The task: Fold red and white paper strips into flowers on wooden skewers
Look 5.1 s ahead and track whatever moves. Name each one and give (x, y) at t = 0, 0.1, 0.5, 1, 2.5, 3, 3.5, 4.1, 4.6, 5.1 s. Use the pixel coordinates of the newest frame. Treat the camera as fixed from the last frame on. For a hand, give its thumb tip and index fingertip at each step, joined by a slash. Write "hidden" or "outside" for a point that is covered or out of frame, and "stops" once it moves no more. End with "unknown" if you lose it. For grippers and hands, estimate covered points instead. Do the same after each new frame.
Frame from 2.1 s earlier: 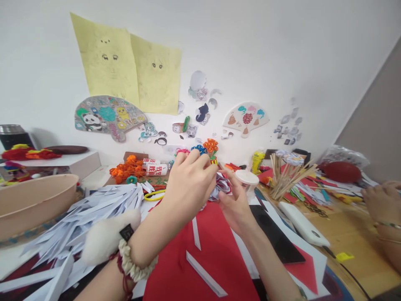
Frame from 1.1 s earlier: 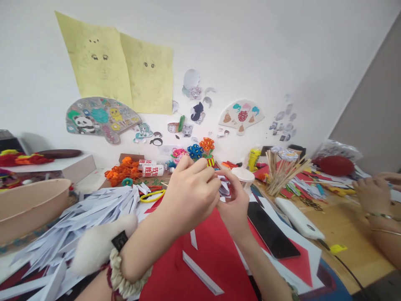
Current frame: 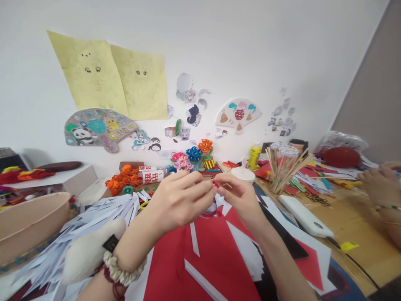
red and white paper flower head: (218, 199) (217, 196) (217, 198) (215, 185) (220, 207) (209, 209) (222, 218) (213, 213) (225, 216) (217, 211)
left hand: (211, 191)/(215, 192) (210, 191)/(214, 192) (210, 193)/(212, 193) (204, 186)/(207, 186) (208, 193)/(214, 198) (204, 195)/(211, 207) (208, 203)/(213, 211) (206, 201)/(212, 209) (211, 207)/(218, 214) (204, 197)/(215, 205)
right hand: (216, 189)/(212, 182) (217, 185)/(213, 181) (215, 186)/(214, 189) (226, 179)/(225, 180) (224, 188)/(228, 194) (217, 210)/(223, 209) (223, 210)/(226, 205) (216, 204)/(225, 210) (224, 215)/(232, 212) (224, 212)/(232, 210)

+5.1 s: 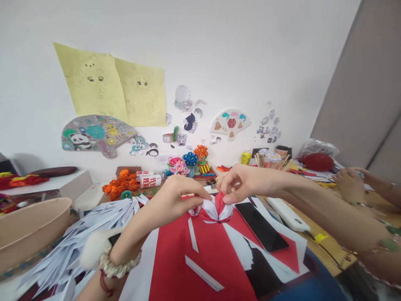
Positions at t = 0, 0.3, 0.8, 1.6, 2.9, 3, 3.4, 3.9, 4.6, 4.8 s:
red and white paper flower head: (217, 208) (217, 212) (223, 222) (212, 185) (219, 180) (217, 178) (203, 179) (210, 184) stops
left hand: (206, 197)/(214, 203) (216, 200)/(211, 203) (226, 212)/(224, 215) (213, 184)/(211, 185) (212, 190)/(212, 192) (209, 187)/(209, 191) (197, 183)/(198, 188) (203, 187)/(206, 193) (202, 180)/(201, 180) (201, 182)/(200, 185)
right hand: (222, 208)/(229, 207) (216, 211)/(223, 209) (223, 218)/(226, 212) (207, 194)/(213, 175) (231, 177)/(214, 169) (226, 173)/(210, 168) (206, 177)/(199, 171) (211, 181)/(205, 177) (217, 183)/(205, 169) (213, 186)/(203, 170)

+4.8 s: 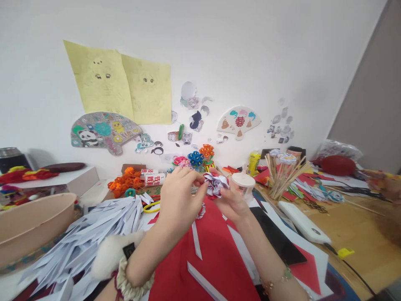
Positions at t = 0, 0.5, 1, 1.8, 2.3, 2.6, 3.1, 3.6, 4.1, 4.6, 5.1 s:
red and white paper flower head: (216, 185) (216, 184) (218, 184) (217, 190) (218, 189) (215, 188) (208, 181) (206, 181) (207, 183) (207, 186) (211, 182)
left hand: (205, 183)/(205, 186) (209, 185)/(211, 194) (212, 186)/(214, 195) (210, 189)/(210, 190) (213, 190)/(213, 187) (210, 189)/(209, 188) (202, 183)/(203, 190) (198, 183)/(199, 189) (197, 185)/(200, 190) (201, 184)/(200, 190) (205, 183)/(204, 183)
right hand: (220, 187)/(208, 170) (215, 194)/(213, 174) (218, 193)/(214, 173) (221, 181)/(210, 180) (221, 174)/(209, 177) (220, 173)/(204, 171) (220, 182)/(210, 165) (206, 190)/(204, 177) (209, 188)/(206, 180) (207, 187)/(204, 185) (220, 178)/(209, 164)

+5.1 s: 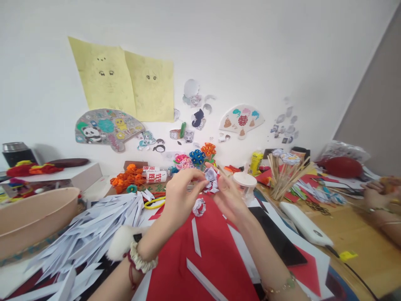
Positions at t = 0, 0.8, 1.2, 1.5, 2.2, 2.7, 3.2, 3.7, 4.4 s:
red and white paper flower head: (211, 180) (209, 196) (208, 202) (210, 206) (213, 205) (212, 198) (221, 193) (213, 189) (213, 191)
left hand: (205, 181)/(205, 181) (204, 189)/(204, 192) (204, 193)/(205, 196) (204, 197)/(205, 199) (205, 193)/(207, 198) (206, 183)/(206, 186) (215, 187)/(214, 197) (217, 193)/(211, 184) (204, 193)/(205, 188)
right hand: (221, 176)/(210, 162) (210, 191)/(198, 188) (210, 197)/(200, 198) (211, 202)/(200, 202) (219, 193)/(204, 201) (220, 188)/(207, 191) (219, 180)/(211, 179) (218, 180)/(209, 178) (211, 185)/(202, 182)

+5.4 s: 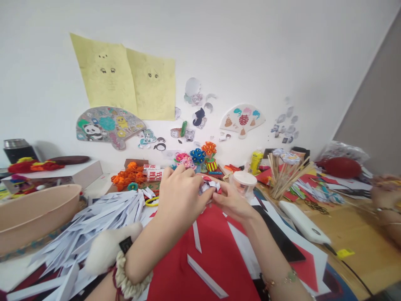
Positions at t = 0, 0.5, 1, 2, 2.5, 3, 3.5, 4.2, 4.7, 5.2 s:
red and white paper flower head: (211, 186) (208, 190) (211, 195) (214, 188) (210, 181) (210, 188) (205, 193) (203, 184) (201, 181) (206, 180)
left hand: (209, 186)/(200, 191) (209, 184)/(199, 196) (218, 213)/(218, 184) (214, 196)/(212, 186) (205, 201)/(211, 172) (208, 199)/(210, 179) (206, 202)/(212, 189) (205, 192)/(207, 180) (201, 185)/(203, 176) (204, 187)/(204, 177)
right hand: (214, 195)/(201, 176) (207, 201)/(196, 176) (224, 199)/(203, 189) (221, 187)/(209, 196) (224, 171)/(207, 170) (215, 177)/(208, 175) (211, 184)/(201, 185) (209, 184)/(205, 177) (205, 185)/(207, 175) (207, 184)/(211, 173)

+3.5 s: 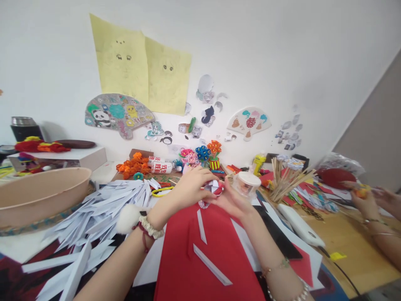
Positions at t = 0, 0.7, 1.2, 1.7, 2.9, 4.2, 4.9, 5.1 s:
red and white paper flower head: (215, 187) (213, 179) (211, 175) (217, 175) (223, 174) (226, 175) stops
red and white paper flower on a wooden skewer: (204, 203) (204, 203) (204, 203) (204, 203) (204, 203) (190, 153) (193, 155) (194, 164)
left hand: (215, 196)/(221, 185) (215, 186)/(218, 175) (213, 179)/(215, 171) (215, 182)/(216, 172) (205, 178)/(205, 174) (197, 160)/(199, 160) (204, 168)/(201, 167) (207, 175)/(206, 172)
right hand: (223, 179)/(211, 180) (221, 179)/(215, 173) (215, 180)/(216, 171) (218, 179)/(222, 169) (229, 172)/(225, 169) (218, 183)/(230, 165) stops

